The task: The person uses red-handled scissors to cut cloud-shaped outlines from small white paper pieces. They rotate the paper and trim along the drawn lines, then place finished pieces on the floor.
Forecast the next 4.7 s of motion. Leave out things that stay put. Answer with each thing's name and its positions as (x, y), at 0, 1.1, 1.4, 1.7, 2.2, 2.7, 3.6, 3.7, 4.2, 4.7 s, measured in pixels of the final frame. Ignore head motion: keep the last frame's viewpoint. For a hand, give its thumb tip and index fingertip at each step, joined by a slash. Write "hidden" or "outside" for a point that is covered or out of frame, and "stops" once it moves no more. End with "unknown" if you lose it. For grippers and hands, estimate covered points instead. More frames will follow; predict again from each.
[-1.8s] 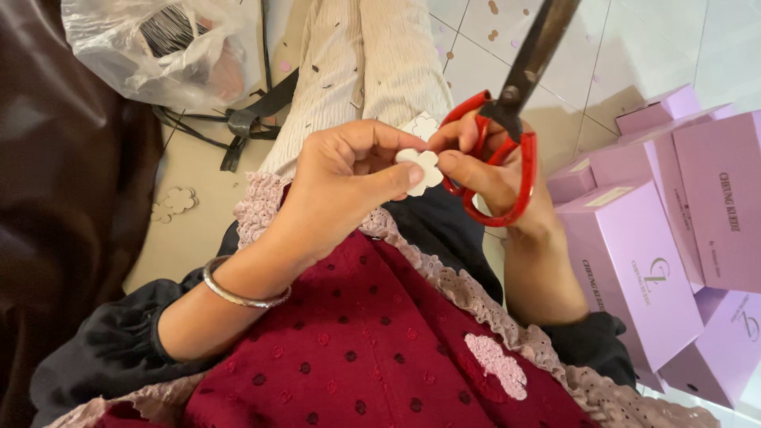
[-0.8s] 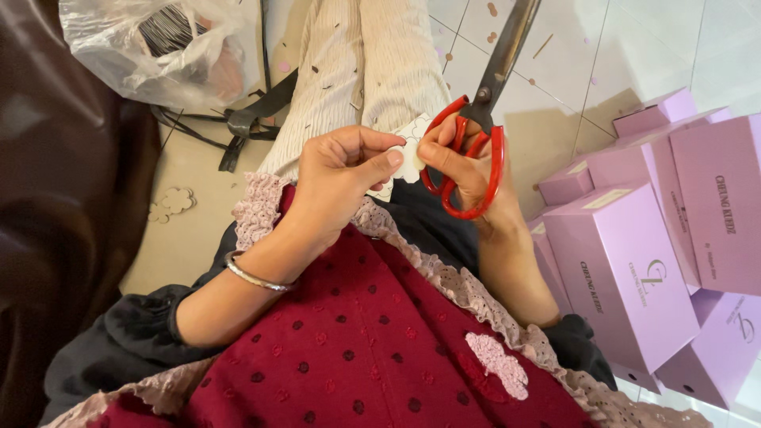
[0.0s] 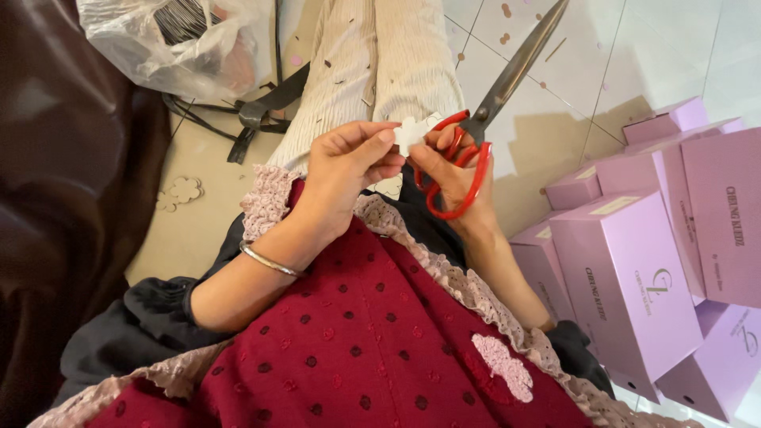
red-handled scissors: (476, 126) (485, 127) (538, 121) (586, 152) (557, 178) (552, 178) (545, 175) (545, 174) (544, 172) (539, 172)
white flower-shaped cutout: (408, 136) (411, 158) (384, 150) (209, 145) hidden hidden (168, 178) (179, 184) (195, 191) (214, 181)
left hand: (384, 130)/(396, 128) (403, 150)/(408, 146) (374, 143)/(378, 138) (197, 134)/(197, 126) (163, 184)/(166, 167) (208, 201)/(194, 171) (183, 173)/(181, 166) (197, 183)/(189, 177) (194, 208)/(185, 189) (210, 170)/(208, 163)
right hand: (422, 147)/(443, 151) (426, 147)/(451, 146) (478, 126)/(494, 134) (537, 149)/(544, 159) (514, 181)/(521, 181) (507, 182)/(519, 183) (502, 182)/(514, 180) stops

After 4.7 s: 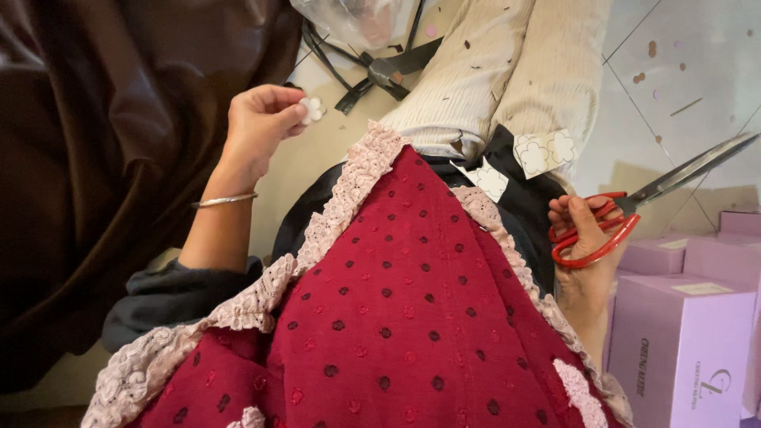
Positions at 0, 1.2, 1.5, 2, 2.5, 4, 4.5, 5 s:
red-handled scissors: (627, 206) (620, 199) (619, 200) (611, 193) (610, 191) (538, 234) (532, 237) (531, 237)
white flower-shaped cutout: (309, 111) (302, 122) stops
white flower cutout with dark back: hidden (291, 95) (282, 82) (360, 70) (423, 98) (526, 110) (529, 121) (529, 131)
left hand: (309, 98)/(308, 92) (304, 97)/(293, 78) (290, 68)/(285, 52) (344, 77)/(348, 13) (397, 94)/(398, 36) (522, 133)/(518, 105) (535, 143)/(525, 106) (540, 156)/(531, 114)
right hand: (578, 200)/(590, 201) (572, 197)/(585, 199) (572, 195)/(585, 197) (565, 189)/(578, 190) (566, 185)/(577, 186) (510, 260)/(520, 243) (501, 256)/(515, 247) (505, 260)/(515, 252)

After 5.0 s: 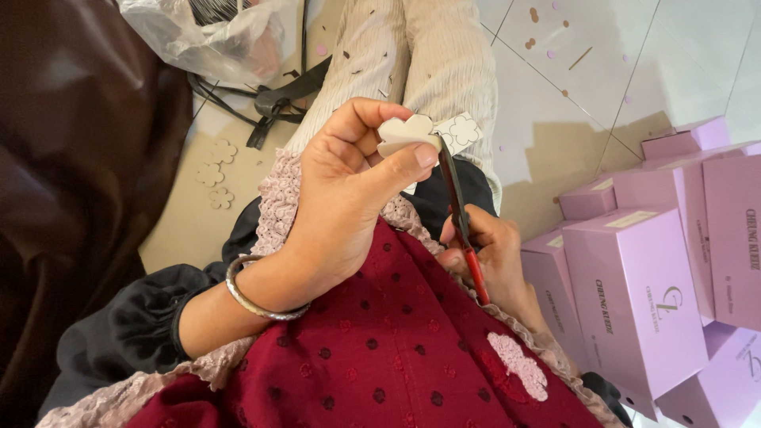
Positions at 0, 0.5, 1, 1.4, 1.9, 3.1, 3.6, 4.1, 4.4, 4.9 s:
red-handled scissors: (460, 226) (459, 226) (456, 227) (454, 227) (463, 229) (490, 236) (506, 231) (513, 228) (506, 228) (500, 225)
white flower cutout with dark back: (408, 134) (408, 140) (407, 144) (405, 147) (401, 148) (408, 163) (410, 167) (414, 167) (418, 168) (425, 170)
left hand: (422, 155)/(406, 118) (421, 160)/(404, 128) (419, 161)/(399, 130) (417, 165)/(396, 134) (415, 167)/(407, 136) (424, 186)/(426, 153) (422, 189)/(427, 157) (428, 192)/(433, 156) (424, 179)/(428, 154) (429, 176)/(431, 152)
right hand: (439, 255)/(453, 243) (446, 265)/(451, 247) (449, 267)/(441, 244) (442, 266)/(444, 248) (456, 276)/(464, 253) (485, 290)/(497, 255) (484, 281)/(501, 229) (487, 271)/(512, 228) (484, 272)/(502, 228) (497, 271)/(479, 235)

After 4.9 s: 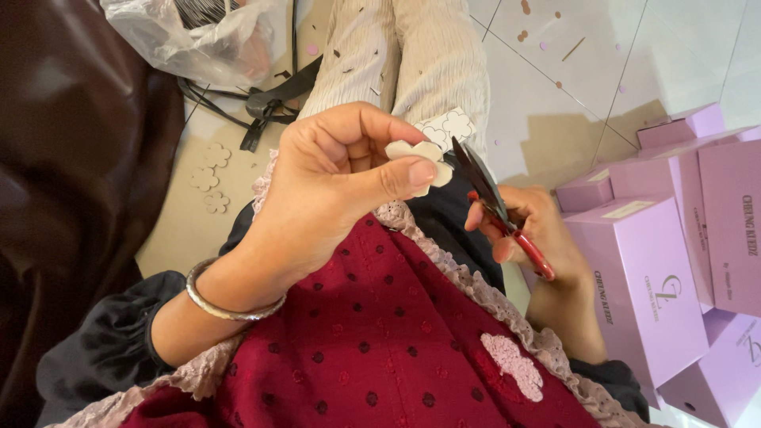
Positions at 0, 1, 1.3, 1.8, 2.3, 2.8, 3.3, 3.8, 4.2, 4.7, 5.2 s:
red-handled scissors: (497, 214) (496, 222) (494, 220) (494, 226) (492, 228) (490, 228) (487, 227) (486, 230) (472, 228) (462, 234) (462, 236)
white flower cutout with dark back: (419, 162) (412, 158) (414, 166) (423, 174) (425, 177) (430, 184) (431, 187) (435, 191) (439, 183) (456, 191) (458, 194)
left hand: (422, 168)/(424, 143) (418, 169)/(416, 140) (421, 172)/(419, 144) (426, 181)/(425, 151) (429, 176)/(422, 152) (429, 183)/(426, 159) (423, 178)/(427, 160) (429, 183)/(431, 165) (431, 176)/(426, 158) (441, 187)/(431, 176) (442, 191)/(433, 183)
right hand: (495, 260)/(477, 225) (497, 274)/(480, 236) (483, 270)/(480, 233) (483, 276)/(479, 239) (499, 279)/(471, 242) (491, 281)/(469, 239) (485, 279)/(467, 245) (477, 287)/(465, 245) (466, 270)/(449, 240) (464, 276)/(448, 253) (456, 274)/(447, 253)

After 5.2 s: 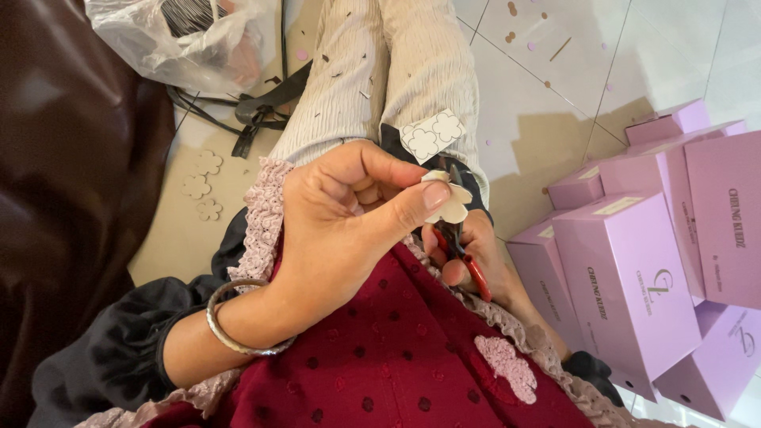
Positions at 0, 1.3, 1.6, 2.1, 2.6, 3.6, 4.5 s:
red-handled scissors: (453, 235) (461, 229) (464, 230) (463, 234) (462, 234) (487, 201) (472, 144)
white flower cutout with dark back: (445, 196) (432, 197) (416, 192) (413, 199) (415, 202) (404, 180) (414, 169)
left hand: (429, 194)/(420, 186) (418, 188)/(422, 174) (408, 179)/(415, 160) (410, 188)/(413, 169) (411, 193)/(416, 174) (398, 169)/(405, 149) (391, 151)/(405, 159)
right hand: (448, 274)/(440, 253) (471, 263)/(444, 257) (494, 283)/(447, 250) (486, 282)/(450, 259) (479, 279)/(447, 260) (502, 242)/(461, 230) (441, 166)/(433, 177)

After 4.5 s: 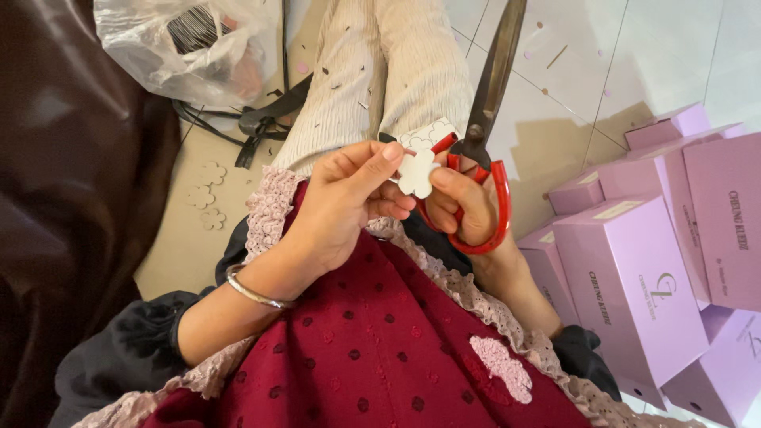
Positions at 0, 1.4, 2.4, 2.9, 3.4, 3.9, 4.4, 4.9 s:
red-handled scissors: (473, 149) (484, 154) (509, 177) (502, 189) (503, 189) (495, 194) (461, 226) (459, 218)
white flower cutout with dark back: (416, 172) (272, 144) (228, 176) (208, 191) stops
small white paper with flower outline: hidden (388, 186) (388, 186) (390, 181) (451, 194) (427, 158) (425, 145) (428, 162)
left hand: (394, 155)/(408, 164) (313, 123)/(320, 101) (240, 155)/(232, 131) (387, 179)/(377, 168) (443, 203)/(485, 148) (417, 158)/(422, 146) (425, 154)/(426, 123) (439, 168)/(426, 138)
right hand: (443, 170)/(435, 181) (455, 167)/(452, 168) (483, 180)/(481, 189) (476, 194)/(472, 198) (450, 214)/(463, 195) (458, 214)/(462, 198) (461, 283)/(441, 242) (468, 288)/(435, 242)

